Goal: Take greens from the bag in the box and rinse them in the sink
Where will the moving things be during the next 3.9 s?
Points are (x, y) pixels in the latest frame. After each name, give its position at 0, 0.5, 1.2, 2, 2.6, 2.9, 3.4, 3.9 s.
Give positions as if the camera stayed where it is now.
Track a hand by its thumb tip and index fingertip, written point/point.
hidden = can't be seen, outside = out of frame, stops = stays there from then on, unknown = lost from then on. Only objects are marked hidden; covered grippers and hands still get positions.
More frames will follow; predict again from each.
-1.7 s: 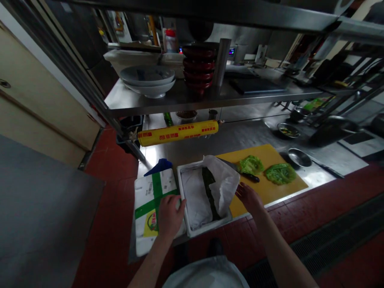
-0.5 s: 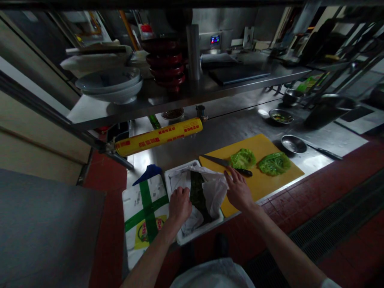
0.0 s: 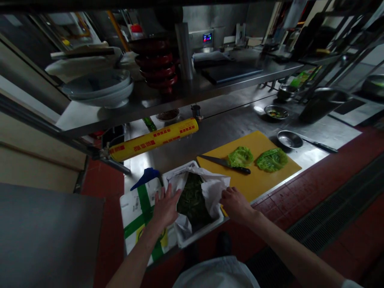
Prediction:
handful of leafy greens: hidden hidden hidden hidden hidden (212, 191) (212, 195) (197, 204)
left hand: (170, 212)/(180, 190) (165, 215)/(164, 194) (199, 195)/(199, 191) (175, 212)/(180, 192) (179, 189)/(181, 185) (192, 190)/(193, 191) (197, 191)/(197, 189) (198, 195)/(200, 191)
right hand: (222, 205)/(220, 203) (218, 201)/(215, 202) (227, 210)/(225, 211) (204, 201)/(200, 196) (204, 205)/(204, 199) (210, 195)/(213, 190) (221, 202)/(220, 191) unknown

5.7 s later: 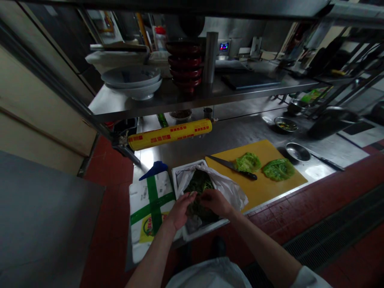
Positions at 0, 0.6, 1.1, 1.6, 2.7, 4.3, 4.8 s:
handful of leafy greens: (195, 205) (189, 204) (189, 202) (187, 194) (190, 203) (181, 203) (189, 188)
left hand: (196, 196)/(196, 193) (189, 197)/(187, 190) (193, 198)/(189, 192) (190, 186)/(187, 178) (193, 196)/(191, 190) (184, 200)/(179, 191) (192, 186)/(193, 176)
right hand: (200, 203)/(199, 203) (209, 180)/(206, 181) (205, 190)/(201, 191) (203, 184)/(201, 182) (212, 193)/(209, 193) (211, 184)/(209, 179) (206, 197)/(200, 193)

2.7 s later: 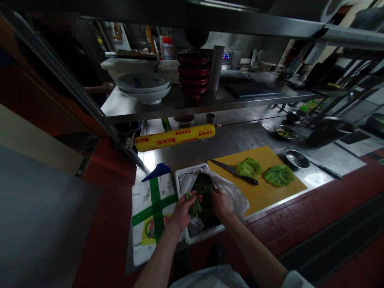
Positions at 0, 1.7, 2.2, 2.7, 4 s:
handful of leafy greens: (194, 204) (185, 204) (194, 189) (189, 194) (186, 214)
left hand: (197, 197)/(195, 192) (188, 201)/(183, 192) (197, 187)/(198, 178) (194, 189)/(191, 181) (190, 203)/(189, 198)
right hand: (215, 196)/(212, 196) (215, 186)/(212, 181) (210, 198)/(204, 195) (218, 195)/(215, 195) (218, 190)/(216, 192)

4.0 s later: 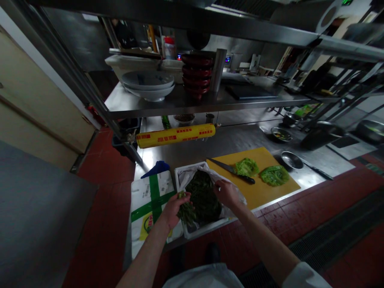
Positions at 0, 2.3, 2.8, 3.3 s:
handful of leafy greens: (187, 209) (195, 185) (210, 181) (226, 178)
left hand: (191, 198)/(189, 194) (193, 187)/(194, 189) unknown
right hand: (217, 187)/(216, 189) (217, 183)/(216, 186) (208, 186)/(207, 186) (233, 181)/(231, 183)

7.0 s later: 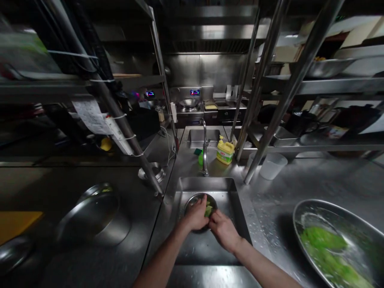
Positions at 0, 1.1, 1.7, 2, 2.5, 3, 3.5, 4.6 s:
handful of leafy greens: (208, 210) (208, 193) (191, 192) (195, 195) (201, 199) (201, 201) (201, 202) (202, 204)
small steel bowl: (200, 212) (208, 193) (191, 192) (196, 195) (202, 199) (202, 200) (202, 203) (203, 204)
left hand: (205, 220)/(204, 195) (202, 179)/(200, 183) (185, 194)/(183, 193) (188, 196)/(187, 195) (193, 197)/(193, 196) (195, 199)/(196, 197) stops
right hand: (210, 228)/(211, 231) (217, 205)/(215, 205) (200, 182)/(199, 181) (201, 187)/(200, 185) (203, 189)/(201, 188) (207, 200)/(205, 199) (204, 189)/(204, 190) (205, 195)/(203, 196)

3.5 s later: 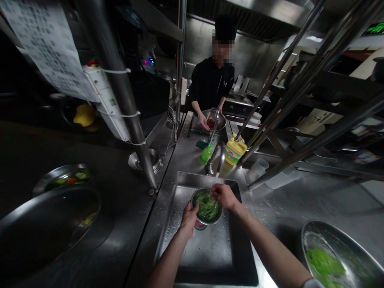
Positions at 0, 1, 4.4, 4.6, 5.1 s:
handful of leafy greens: (207, 206) (208, 210) (201, 197) (204, 196) (205, 199)
small steel bowl: (207, 206) (209, 209) (203, 195) (204, 193) (206, 197)
left hand: (198, 204)/(198, 201) (201, 205)/(201, 202) (195, 199)/(191, 196) (197, 196)/(194, 193) (200, 200)/(198, 197)
right hand: (213, 193)/(213, 193) (213, 199)/(209, 200) (214, 189)/(208, 191) (215, 184)/(211, 186) unknown

